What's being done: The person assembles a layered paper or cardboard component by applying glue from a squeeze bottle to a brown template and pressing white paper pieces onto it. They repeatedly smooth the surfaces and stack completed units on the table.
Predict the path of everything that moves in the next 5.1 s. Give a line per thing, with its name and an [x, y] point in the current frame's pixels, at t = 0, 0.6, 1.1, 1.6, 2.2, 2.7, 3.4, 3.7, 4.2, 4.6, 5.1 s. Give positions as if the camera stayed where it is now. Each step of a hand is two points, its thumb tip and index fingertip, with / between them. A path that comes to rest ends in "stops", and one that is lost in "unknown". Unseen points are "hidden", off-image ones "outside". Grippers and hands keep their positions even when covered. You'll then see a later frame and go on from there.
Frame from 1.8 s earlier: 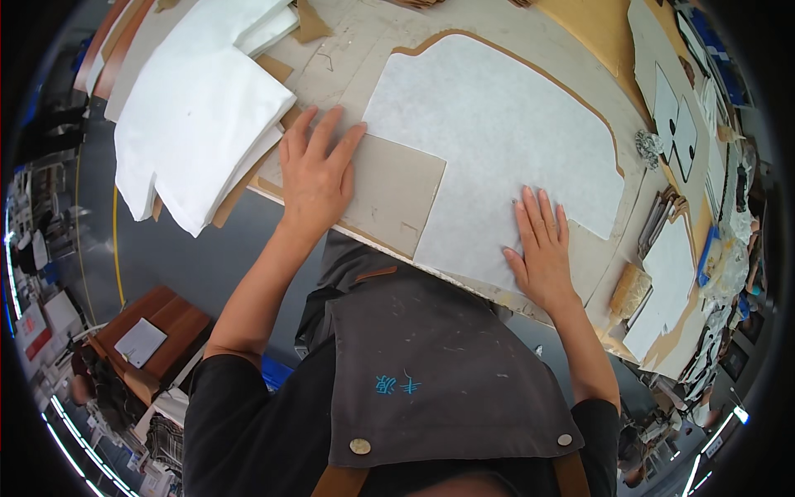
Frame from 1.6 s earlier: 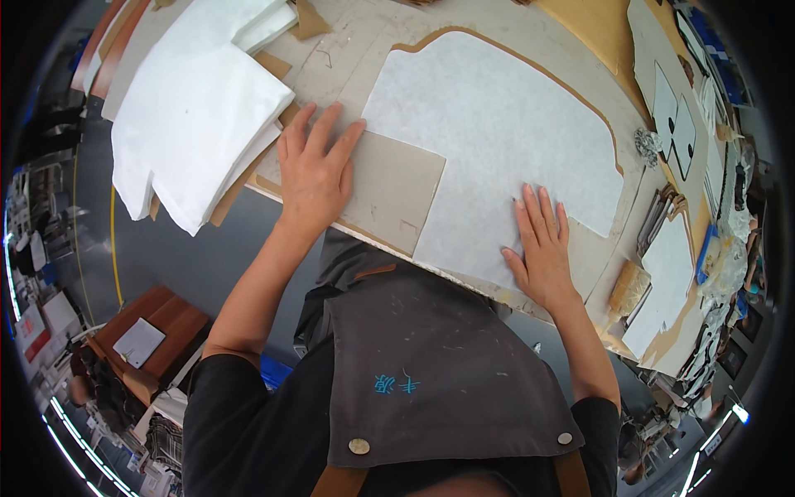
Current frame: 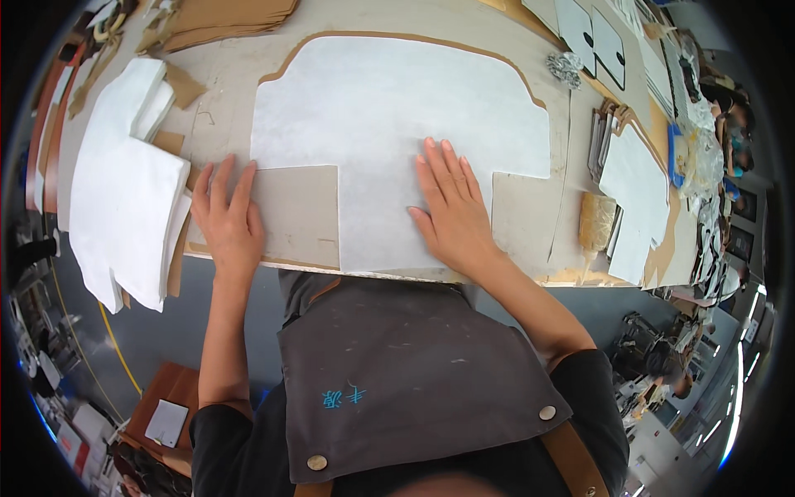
left hand: [239, 203]/[252, 166] [233, 201]/[246, 166] [232, 201]/[246, 167] [234, 201]/[248, 166] [234, 200]/[247, 165] [232, 199]/[247, 167] [231, 198]/[245, 166] [233, 193]/[241, 165] [277, 136]/[281, 94] [441, 98]/[459, 67] [488, 112]/[493, 75]
right hand: [414, 208]/[419, 157] [515, 148]/[528, 115] [515, 147]/[530, 113] [520, 147]/[535, 115] [470, 227]/[478, 182] [471, 226]/[479, 180] [471, 251]/[490, 196] unknown

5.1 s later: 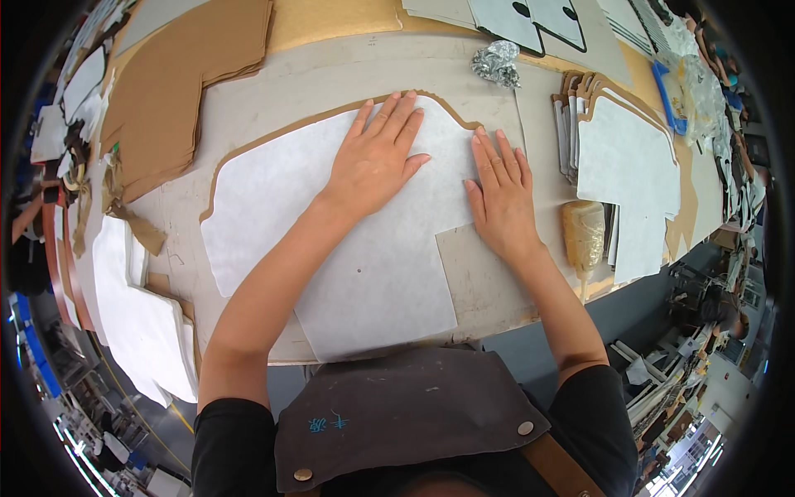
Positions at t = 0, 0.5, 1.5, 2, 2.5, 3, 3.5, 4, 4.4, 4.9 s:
left hand: [425, 156]/[417, 111] [362, 160]/[347, 110] [232, 253]/[200, 223] [246, 242]/[213, 208] [278, 242]/[242, 204] unknown
right hand: [470, 183]/[477, 139] [495, 177]/[503, 134] [489, 182]/[494, 139] [467, 168]/[471, 120] unknown

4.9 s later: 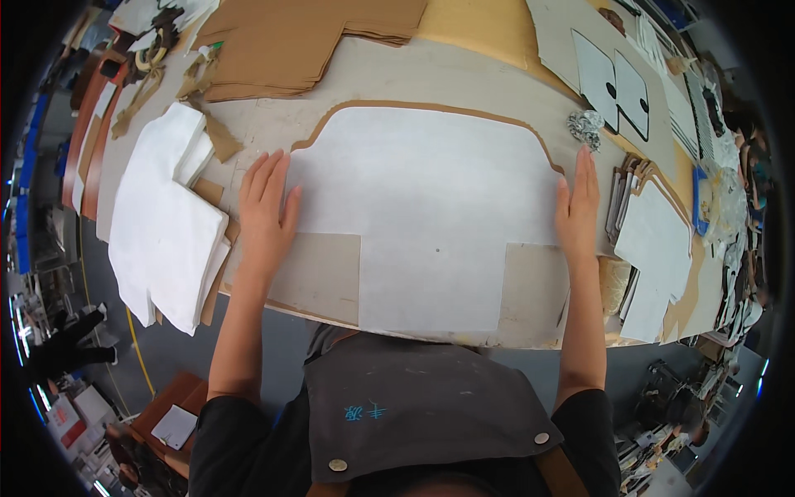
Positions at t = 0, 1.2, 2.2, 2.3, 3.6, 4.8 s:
translucent glue squeeze bottle: [612, 286] [612, 286] [618, 276] [620, 274] [605, 267] [603, 262]
left hand: [294, 188]/[288, 160] [443, 346]/[445, 349] [313, 247]/[312, 230] [312, 244]/[310, 225] [344, 115]/[345, 101] [341, 114]/[342, 107]
right hand: [565, 180]/[579, 154] [473, 383]/[465, 336] [610, 267]/[641, 255] [610, 266]/[642, 255] [596, 264]/[630, 234] [595, 260]/[627, 229]

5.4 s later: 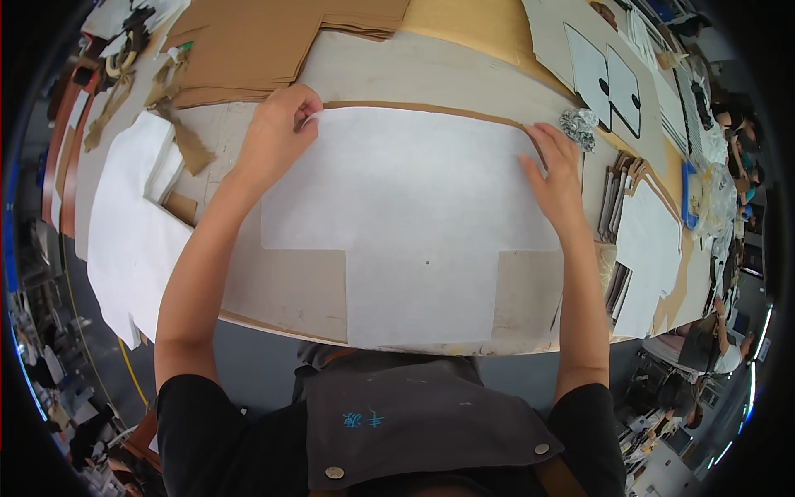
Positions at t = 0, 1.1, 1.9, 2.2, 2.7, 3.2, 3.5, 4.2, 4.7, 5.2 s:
white T-shaped paper sheet: [422, 221] [422, 247] [423, 248] [420, 246] stops
translucent glue squeeze bottle: [605, 270] [605, 270] [641, 260] [511, 90] [257, 107] [249, 110] [230, 121] [205, 129] [226, 116] [259, 104]
left hand: [314, 119]/[316, 111] [302, 243]/[314, 230] [287, 243]/[298, 229] [274, 228]/[274, 208] stops
right hand: [526, 160]/[531, 129] [524, 243]/[521, 211] [647, 258]/[654, 228] [567, 90]/[540, 53] [299, 95]/[326, 50] [286, 115]/[313, 46] [272, 134]/[301, 42] [253, 140]/[276, 43] [265, 125]/[298, 38] [295, 114]/[332, 32]

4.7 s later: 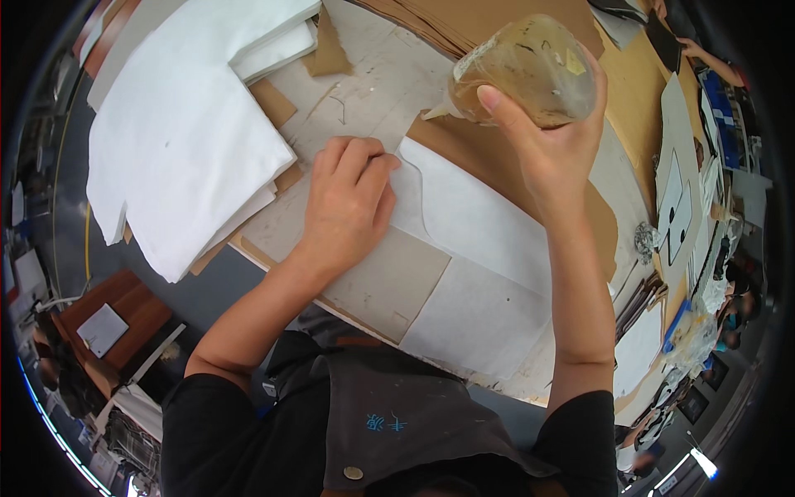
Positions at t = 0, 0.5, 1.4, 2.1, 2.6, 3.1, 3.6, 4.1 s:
white T-shaped paper sheet: [493, 277] [494, 277] [495, 276] [496, 279] [494, 282] [488, 281] [482, 280] [474, 277]
translucent glue squeeze bottle: [520, 75] [551, 96] [584, 95] [617, 120] [646, 168] [660, 205] [656, 195] [667, 228]
left hand: [376, 177]/[395, 162] [376, 181]/[391, 162] [369, 178]/[389, 164] [363, 179]/[383, 163] [359, 174]/[379, 160] [351, 172]/[372, 157] [350, 169]/[371, 156] [346, 164]/[367, 151]
right hand: [475, 91]/[556, 42] [510, 105]/[582, 64] [555, 94]/[607, 71] [592, 117]/[630, 99] [621, 156]/[660, 146] [639, 194]/[673, 187] [631, 180]/[665, 175] [651, 215]/[677, 214]

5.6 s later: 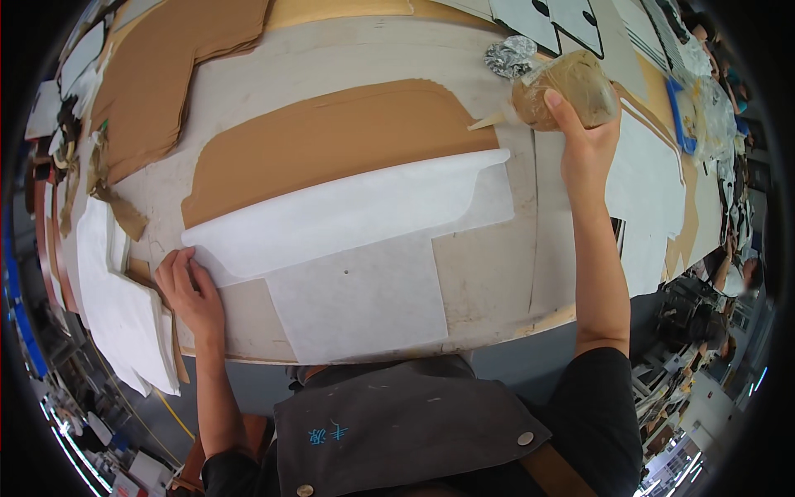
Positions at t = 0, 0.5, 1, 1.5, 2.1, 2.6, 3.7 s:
white T-shaped paper sheet: [348, 256] [346, 256] [344, 254] [349, 244] [352, 240] [352, 243] [354, 246]
translucent glue squeeze bottle: [562, 93] [580, 101] [598, 109] [646, 232] [589, 264] stops
left hand: [191, 264]/[189, 251] [189, 264]/[188, 251] [189, 263]/[188, 250] [189, 262]/[182, 252] [195, 257]/[192, 243] [195, 254]/[193, 242] [199, 250]/[194, 238]
right hand: [548, 91]/[575, 69] [569, 97]/[595, 81] [602, 104]/[606, 88] [659, 218]/[654, 195] [496, 241]/[497, 196] [496, 241]/[503, 197] [499, 237]/[507, 192]

